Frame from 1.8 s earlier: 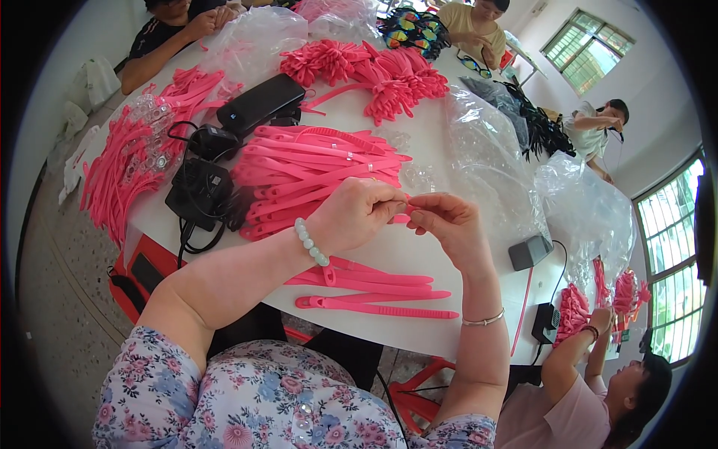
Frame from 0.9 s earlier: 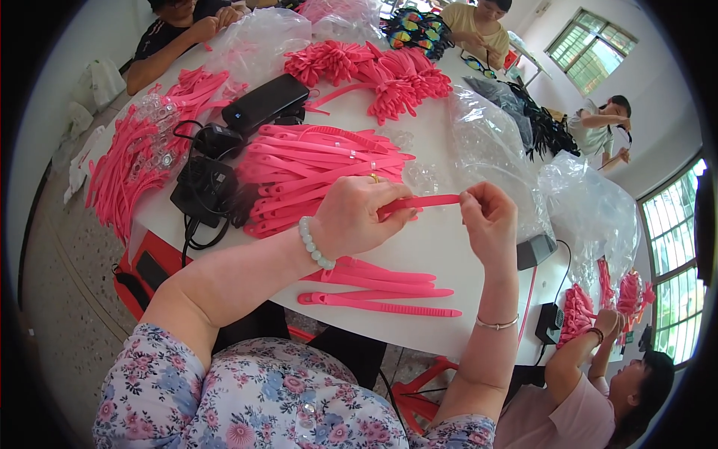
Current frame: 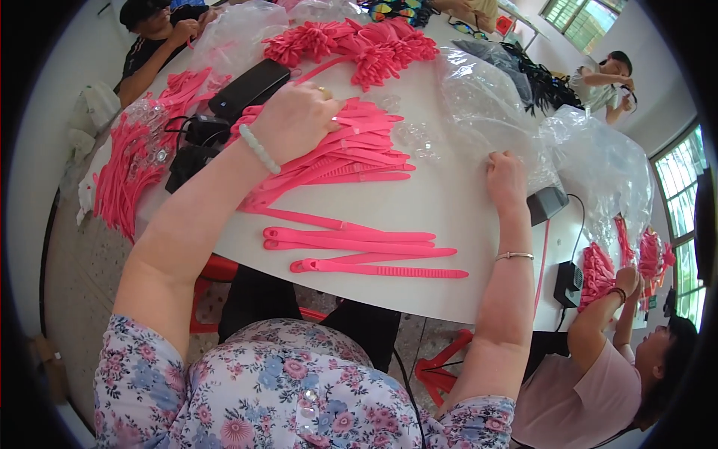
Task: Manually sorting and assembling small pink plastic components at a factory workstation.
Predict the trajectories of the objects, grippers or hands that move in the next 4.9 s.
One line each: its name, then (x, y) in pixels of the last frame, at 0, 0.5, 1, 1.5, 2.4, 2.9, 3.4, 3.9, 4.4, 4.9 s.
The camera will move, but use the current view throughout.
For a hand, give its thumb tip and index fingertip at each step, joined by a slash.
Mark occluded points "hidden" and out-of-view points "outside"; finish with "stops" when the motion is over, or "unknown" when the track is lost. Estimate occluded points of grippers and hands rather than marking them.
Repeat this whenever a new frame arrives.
pink silicone strap: (334, 223) (364, 234) (349, 215) (318, 164) (396, 157) (393, 158) (378, 160) (393, 162) (348, 69) hidden
left hand: (341, 119)/(337, 108) (363, 235)/(362, 221) (370, 206)/(371, 199) (364, 120)/(367, 114) (398, 162)/(402, 156) (400, 168)/(405, 162) (409, 169)/(411, 150) (398, 176)/(395, 163) (347, 80)/(343, 73) (338, 112)/(338, 102)
right hand: (495, 165)/(492, 157) (503, 161)/(501, 156) (503, 161)/(501, 156) (502, 158)/(499, 154) (440, 154)/(435, 147) (420, 165)/(416, 159) (420, 159)/(421, 166) (454, 146)/(457, 151) (509, 168)/(510, 168) (505, 170)/(501, 171)

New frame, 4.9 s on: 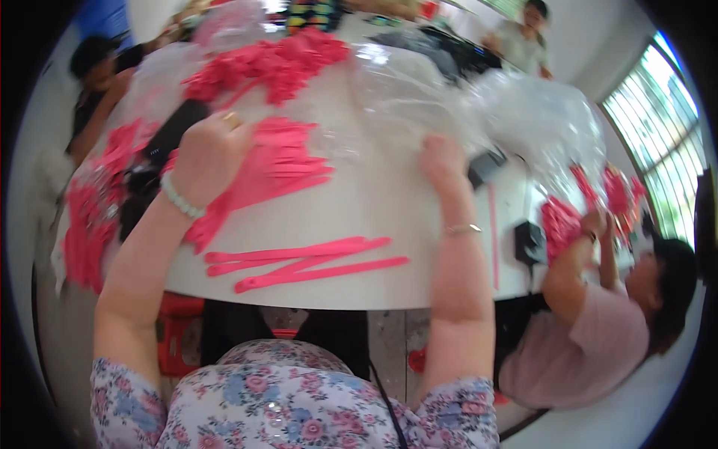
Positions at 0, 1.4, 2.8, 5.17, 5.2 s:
pink silicone strap: (286, 253) (301, 181) (288, 184) hidden hidden
pink silicone strap: (286, 258) (286, 258) (286, 258) (319, 206) (315, 199)
left hand: (239, 138)/(238, 128) (298, 184)/(306, 167) (309, 182)/(303, 165) (314, 216)/(315, 213) (310, 205)/(314, 202)
right hand: (425, 145)/(423, 148) (356, 133)/(348, 134) (324, 169)/(324, 172) (370, 137)/(368, 128) (363, 139)/(360, 131)

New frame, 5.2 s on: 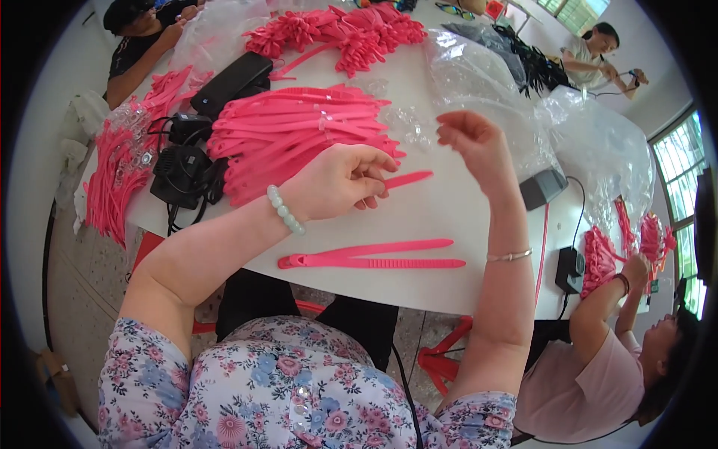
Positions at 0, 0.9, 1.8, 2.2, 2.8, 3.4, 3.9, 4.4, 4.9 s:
pink silicone strap: (387, 184) (379, 160) (365, 163) (374, 152) (320, 60) hidden hidden hidden hidden
pink silicone strap: (367, 249) (367, 249) (367, 249) (367, 249) (367, 249) (367, 249) (385, 225) (344, 175) (368, 157)
left hand: (382, 190)/(386, 187) (371, 162)/(380, 153) (378, 167)/(373, 148) (372, 159)/(367, 144) (320, 70)/(310, 50) (386, 203)/(385, 182) (406, 229)/(406, 223) (371, 143)/(376, 128) (368, 161)/(384, 142)
right hand: (446, 132)/(443, 123) (406, 156)/(401, 143) (423, 140)/(426, 146) (464, 118)/(448, 129) (495, 147)/(496, 144) (488, 139)/(489, 138) (472, 126)/(470, 123) (433, 129)/(425, 128) (428, 130)/(417, 130)

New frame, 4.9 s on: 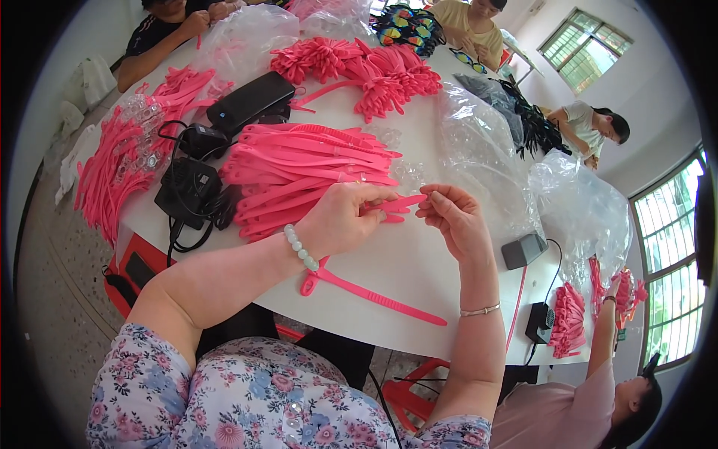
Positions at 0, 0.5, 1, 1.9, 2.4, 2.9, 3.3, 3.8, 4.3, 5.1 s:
pink silicone strap: (376, 208) (375, 207) (373, 206) (376, 217) (372, 210) (319, 176) (339, 188) hidden hidden hidden
pink silicone strap: (376, 299) (376, 299) (376, 299) (376, 299) (376, 299) (371, 293) (380, 296) (378, 294) (410, 238) (390, 220)
left hand: (377, 212)/(394, 196) (376, 212)/(390, 197) (378, 211)/(391, 196) (391, 221)/(391, 208) (386, 218)/(382, 207) (358, 116)/(368, 124) (341, 215)/(339, 191) (407, 315)/(411, 302) (411, 237)/(411, 239) (392, 217)/(397, 210)
right hand: (435, 191)/(424, 189) (428, 196)/(419, 191) (426, 197)/(425, 199) (451, 201)/(451, 206) (482, 191)/(472, 196) (363, 296)/(370, 282) (435, 236)/(434, 233) (500, 201)/(493, 204) (485, 217)/(487, 217) (479, 205)/(480, 201)

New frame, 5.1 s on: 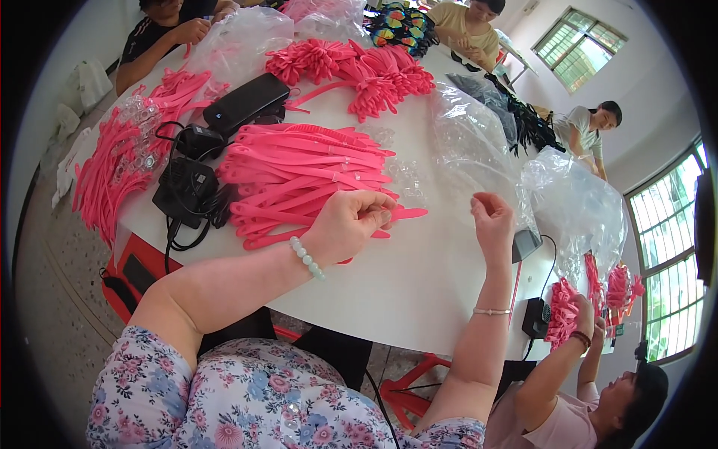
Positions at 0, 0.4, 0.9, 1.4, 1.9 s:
left hand: (386, 213)/(391, 207) (389, 215)/(395, 208) (390, 220)/(392, 214) (391, 224)/(395, 218) (392, 227)/(396, 207)
right hand: (472, 201)/(473, 198) (428, 208)/(426, 204) (418, 217)/(426, 206) (403, 227)/(408, 213) (403, 213)/(403, 213)

